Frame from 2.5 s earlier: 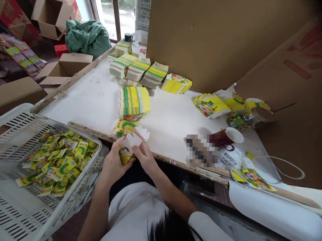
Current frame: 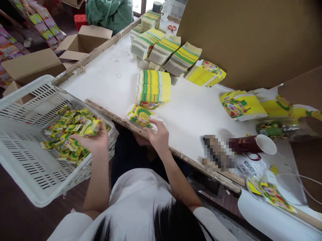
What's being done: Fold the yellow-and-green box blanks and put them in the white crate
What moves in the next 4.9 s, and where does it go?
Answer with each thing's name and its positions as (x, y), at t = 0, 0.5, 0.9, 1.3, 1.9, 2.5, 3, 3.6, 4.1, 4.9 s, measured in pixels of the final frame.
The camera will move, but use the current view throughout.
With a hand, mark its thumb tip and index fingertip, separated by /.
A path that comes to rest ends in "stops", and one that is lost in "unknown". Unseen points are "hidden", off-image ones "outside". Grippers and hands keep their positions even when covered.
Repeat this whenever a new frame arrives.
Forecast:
yellow-and-green box blank: (142, 117) (144, 117) (121, 135) (136, 134) (144, 134) (148, 142) (144, 130) (127, 138) (131, 137) (136, 132)
left hand: (70, 133)/(91, 124) (119, 126)/(119, 122) (120, 126)/(124, 128) (132, 130)/(133, 129) (147, 145)/(143, 128) (151, 151)/(150, 133) (145, 140)/(128, 120) (115, 132)/(121, 126) (117, 133)/(123, 125) (127, 130)/(123, 126)
right hand: (144, 128)/(147, 121) (145, 129)/(153, 121) (126, 153)/(129, 136) (143, 139)/(141, 134) (152, 138)/(158, 122) unknown

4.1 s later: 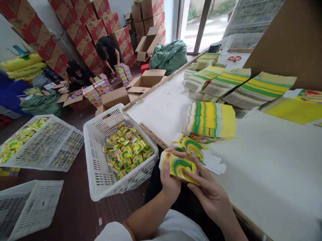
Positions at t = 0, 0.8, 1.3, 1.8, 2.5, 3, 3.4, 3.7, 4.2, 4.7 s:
yellow-and-green box blank: (181, 168) (188, 165) (180, 165) (173, 158) hidden hidden hidden hidden hidden hidden
yellow-and-green box blank: (194, 148) (194, 148) (194, 148) (194, 148) (178, 159) (182, 160) (183, 157) (191, 166) (198, 178) (184, 174)
left hand: (168, 159)/(173, 153) (178, 159)/(173, 153) (175, 155)/(174, 153) (160, 149)/(159, 147) (179, 158)/(178, 152) (178, 161)/(179, 156) unknown
right hand: (189, 182)/(185, 172) (200, 176)/(216, 154) (189, 180)/(185, 169) (191, 170)/(198, 151) (188, 171)/(197, 164) (186, 173)/(189, 167) (207, 168)/(196, 165) (205, 176)/(207, 162) (210, 169)/(195, 152) (191, 179)/(185, 158)

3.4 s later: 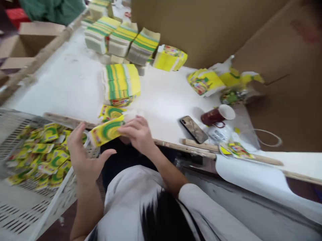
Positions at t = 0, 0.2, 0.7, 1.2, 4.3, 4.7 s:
yellow-and-green box blank: (107, 131) (117, 135) (125, 140) (116, 145) hidden hidden
phone in patterned case: (193, 129) (193, 129) (193, 129) (193, 129) (200, 127) (189, 139)
right hand: (126, 129)/(118, 132) (122, 138)/(122, 125) (123, 130)/(114, 121) (119, 145)/(107, 131) (195, 125)/(202, 124) (174, 123)/(179, 116)

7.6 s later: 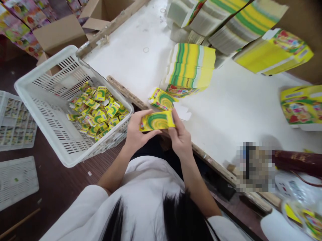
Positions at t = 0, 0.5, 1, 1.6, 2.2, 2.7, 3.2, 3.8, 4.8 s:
yellow-and-green box blank: (157, 120) (143, 126) hidden hidden hidden hidden hidden hidden hidden
yellow-and-green box blank: (165, 100) (165, 100) (163, 99) (138, 122) (149, 122) (161, 125) (165, 134) (163, 131) (144, 113)
left hand: (162, 131)/(151, 110) (136, 117)/(134, 114) (116, 107)/(89, 99) (137, 116)/(147, 116) (150, 119)/(146, 117) (167, 140)/(163, 114) (167, 136)/(168, 119) (163, 139)/(165, 119) (147, 122)/(136, 105)
right hand: (166, 128)/(170, 109) (154, 136)/(149, 128) (170, 109)/(174, 100) (148, 139)/(153, 127) (158, 129)/(159, 126) (171, 130)/(163, 130) (168, 133)/(160, 119) (159, 136)/(163, 116) (164, 123)/(175, 105)

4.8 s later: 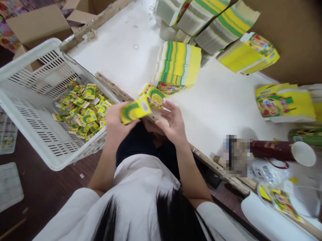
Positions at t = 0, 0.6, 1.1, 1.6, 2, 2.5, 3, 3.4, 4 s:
yellow-and-green box blank: (155, 96) (157, 94) (156, 95) (168, 88) (141, 113) (145, 115) (154, 118) (162, 129) (158, 126)
right hand: (155, 120)/(165, 101) (161, 108)/(166, 98) (161, 108)/(167, 99) (168, 105)/(181, 98) (147, 127)/(157, 115) (149, 129)/(153, 120) (169, 122)/(163, 124) (162, 121)/(161, 107) (160, 129)/(160, 114)

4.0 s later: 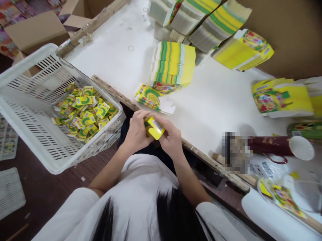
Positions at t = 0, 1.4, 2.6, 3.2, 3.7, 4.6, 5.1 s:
yellow-and-green box blank: (151, 98) (150, 97) (145, 120) (149, 130) (145, 123) hidden hidden
yellow-and-green box blank: hidden hidden (149, 97) (149, 97) (149, 97) (150, 94) (121, 119)
left hand: (153, 131)/(150, 114) (139, 123)/(133, 112) (150, 132)/(139, 108) (151, 136)/(152, 121) (145, 132)/(143, 117) (129, 118)/(112, 104) (118, 113)/(126, 110)
right hand: (157, 129)/(155, 115) (157, 109)/(159, 102) (155, 125)/(147, 126) (153, 131)/(150, 109) (153, 129)/(147, 121) (157, 103)/(158, 100) (130, 143)/(139, 140)

